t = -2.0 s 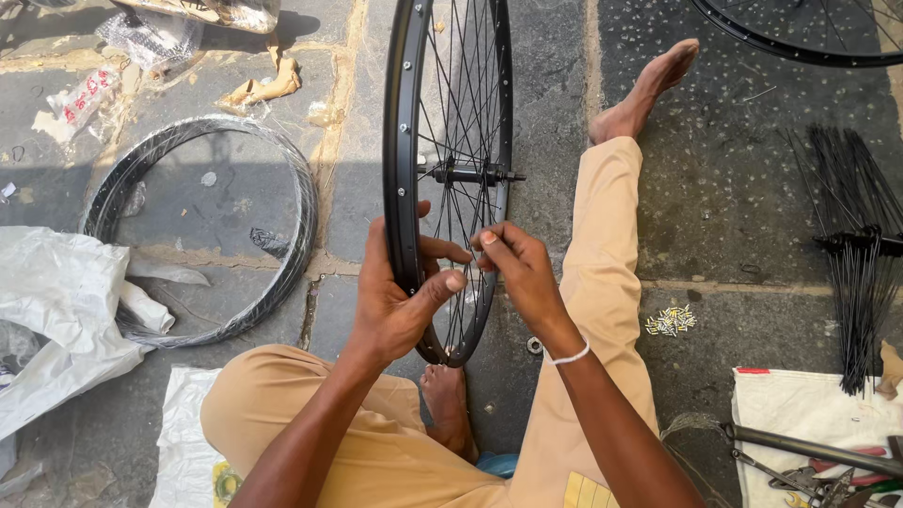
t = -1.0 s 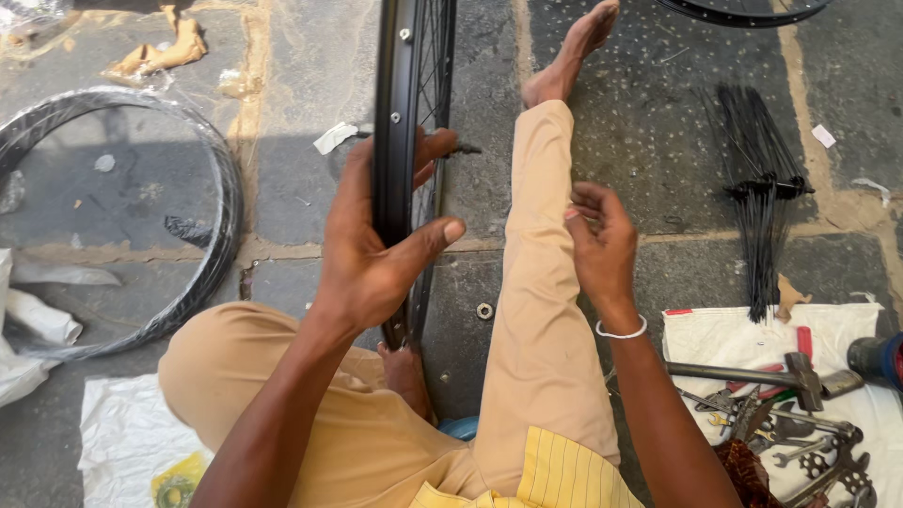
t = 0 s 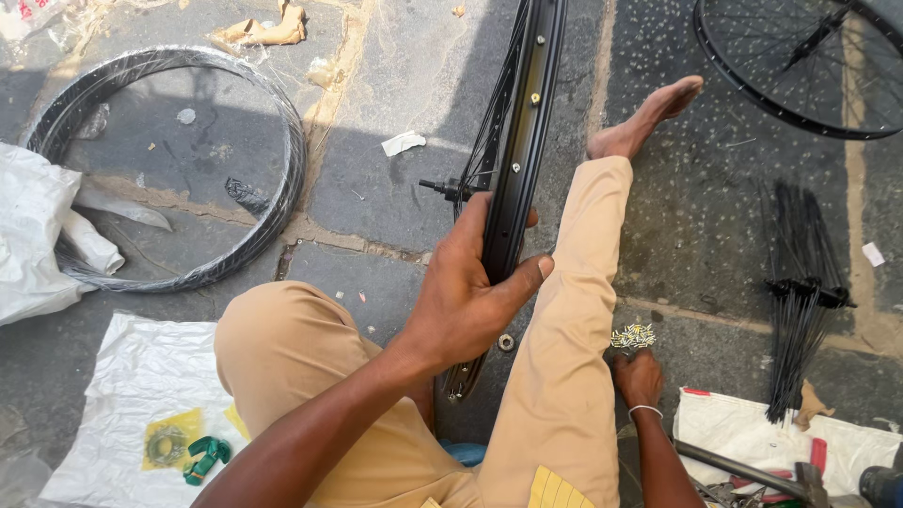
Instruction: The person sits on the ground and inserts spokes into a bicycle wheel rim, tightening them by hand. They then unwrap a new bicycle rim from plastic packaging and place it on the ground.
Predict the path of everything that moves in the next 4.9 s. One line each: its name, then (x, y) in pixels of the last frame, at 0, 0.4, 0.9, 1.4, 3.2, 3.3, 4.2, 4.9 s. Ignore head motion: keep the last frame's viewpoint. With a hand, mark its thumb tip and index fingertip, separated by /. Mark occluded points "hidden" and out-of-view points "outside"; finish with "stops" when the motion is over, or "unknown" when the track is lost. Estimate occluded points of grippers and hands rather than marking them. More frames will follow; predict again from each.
black spoked bicycle wheel: (497, 183) (509, 170) (514, 172) (513, 173) (468, 185) (470, 188) (463, 191) (465, 172)
round metal spoke wrench: (505, 341) (505, 341) (505, 341) (505, 341) (505, 341) (505, 341) (505, 341) (487, 331)
small metal spoke nipple: hidden (689, 196) (585, 213) (582, 207) (372, 214) (372, 214) (382, 194) hidden
left hand: (548, 259)/(524, 221) (592, 250)/(545, 236) (591, 263)/(554, 257) (599, 273)/(560, 265) (358, 228)/(356, 202) (361, 222)/(351, 201) (390, 212)/(392, 189) (385, 216)/(376, 184)
right hand: (619, 348)/(634, 353) (712, 208)/(699, 194) (596, 211)/(589, 197) (598, 206)/(589, 189) unknown

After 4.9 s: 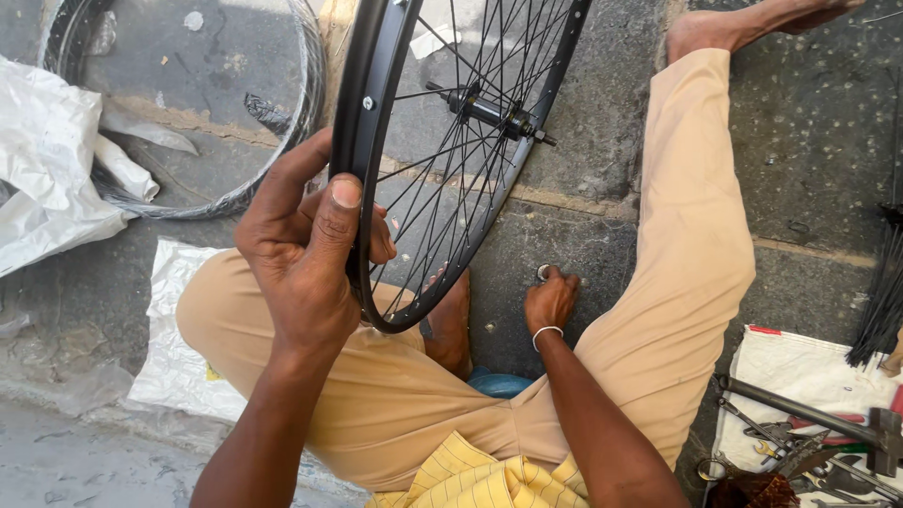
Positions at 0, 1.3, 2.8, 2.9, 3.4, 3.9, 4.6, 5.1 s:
black spoked bicycle wheel: (463, 110) (478, 140) (485, 126) (495, 136) (507, 136) (555, 57) (556, 53) (554, 84)
round metal spoke wrench: (545, 272) (357, 249) (372, 241) (387, 244) (401, 245) (571, 163) (578, 150) (749, 306)
left hand: (348, 188)/(344, 140) (313, 247)/(299, 198) (324, 232)/(344, 241) (335, 237)/(349, 240) (341, 231)/(349, 239) (524, 214)/(489, 134) (585, 187)/(549, 138) (600, 181)/(561, 134)
right hand: (541, 287)/(546, 273) (356, 277)/(355, 227) (388, 270)/(387, 237) (389, 261)/(381, 211) (396, 257)/(404, 222) (526, 142)/(557, 143) (559, 129)/(579, 145) (732, 288)/(747, 302)

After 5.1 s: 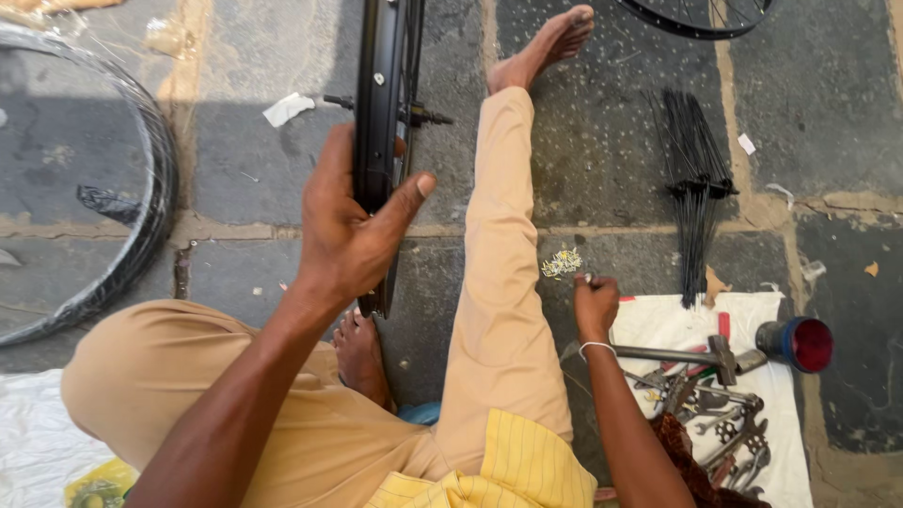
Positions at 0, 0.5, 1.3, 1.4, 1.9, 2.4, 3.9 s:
black spoked bicycle wheel: (387, 113) (391, 119) (388, 114) (381, 116) (376, 126) (387, 123) (372, 150)
round metal spoke wrench: (587, 279) (581, 290) (571, 306) stops
left hand: (439, 180)/(402, 152) (431, 175)/(379, 134) (497, 189)/(456, 137) (495, 191)/(454, 141) (492, 196)/(457, 140) (459, 178)/(447, 126) (300, 209)/(290, 188)
right hand: (574, 271)/(587, 279) (560, 279)/(565, 276) (458, 138)/(442, 76) (460, 140)/(438, 69) (476, 136)/(448, 68) (425, 112)/(414, 60) outside/(347, 36)

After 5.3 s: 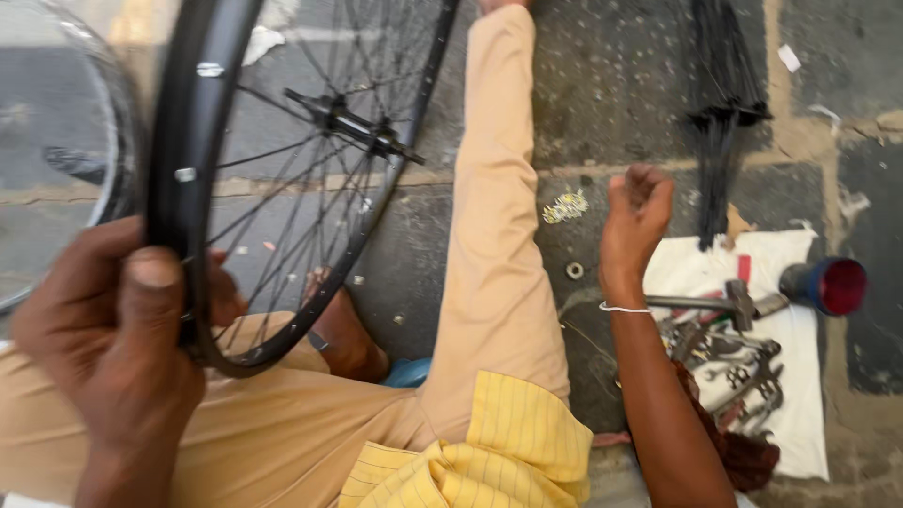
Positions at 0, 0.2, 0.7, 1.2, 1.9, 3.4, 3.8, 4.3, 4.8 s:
black spoked bicycle wheel: (322, 124) (330, 131) (324, 125) (318, 113) (309, 133) (301, 137) (301, 133) (306, 136) (312, 124)
round metal spoke wrench: (574, 270) (574, 270) (577, 260) (250, 240) (148, 279) (164, 293) (159, 286) (168, 284) (189, 244)
left hand: (164, 261)/(196, 251) (189, 265)/(218, 313) (159, 283)/(169, 269) (104, 293)/(148, 310) (78, 310)/(113, 337) (77, 296)/(99, 335) (83, 301)/(104, 340) (94, 306)/(113, 325) (140, 322)/(125, 293)
right hand: (616, 184)/(630, 174) (598, 288)/(606, 275) (571, 253)/(580, 253) (251, 285)/(273, 239) (176, 289)/(161, 266) (192, 308)/(149, 250) (184, 321)/(153, 271) (197, 305)/(174, 262) (201, 278)/(204, 226)

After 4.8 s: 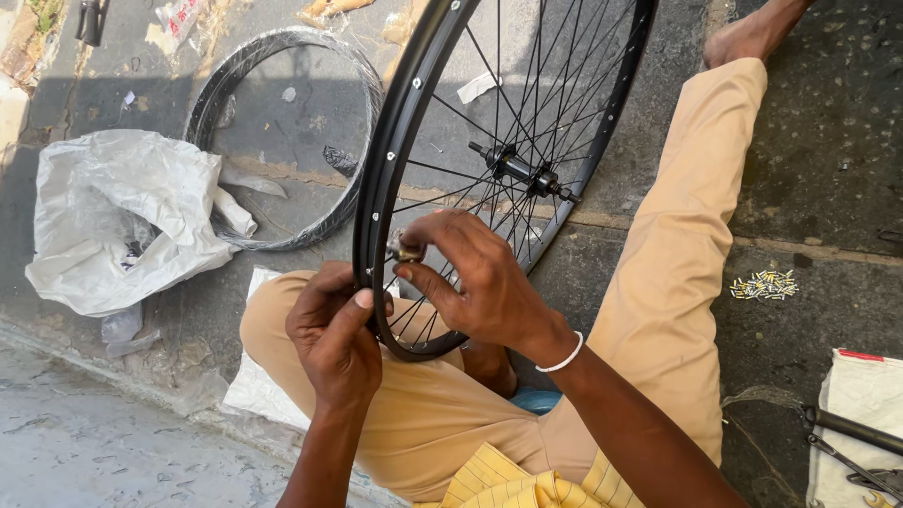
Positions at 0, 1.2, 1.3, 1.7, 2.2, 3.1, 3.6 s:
black spoked bicycle wheel: (508, 164) (508, 92) (522, 75) (568, 30) (563, 23) (566, 15) (557, 21)
left hand: (359, 292)/(356, 270) (472, 179)/(483, 175) (475, 143)/(489, 142) outside outside outside outside
right hand: (403, 271)/(414, 234) (629, 286)/(637, 269) (537, 274)/(546, 252) (540, 255)/(554, 245) (554, 246)/(566, 237) (559, 205)/(572, 194) (541, 192)/(569, 181)

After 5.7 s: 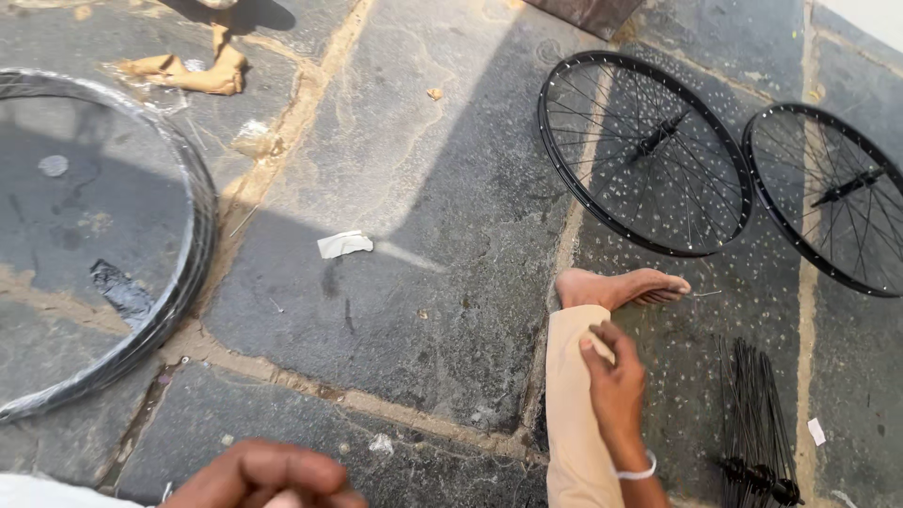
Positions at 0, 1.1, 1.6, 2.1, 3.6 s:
plastic-wrapped bicycle rim: (63, 243) (63, 243) (65, 225) (19, 241) (442, 333)
left hand: (318, 461)/(335, 449) outside (111, 358)/(130, 366) (78, 351)/(63, 368) (492, 317)/(512, 266)
right hand: (591, 343)/(603, 327) (468, 498)/(477, 479) unknown

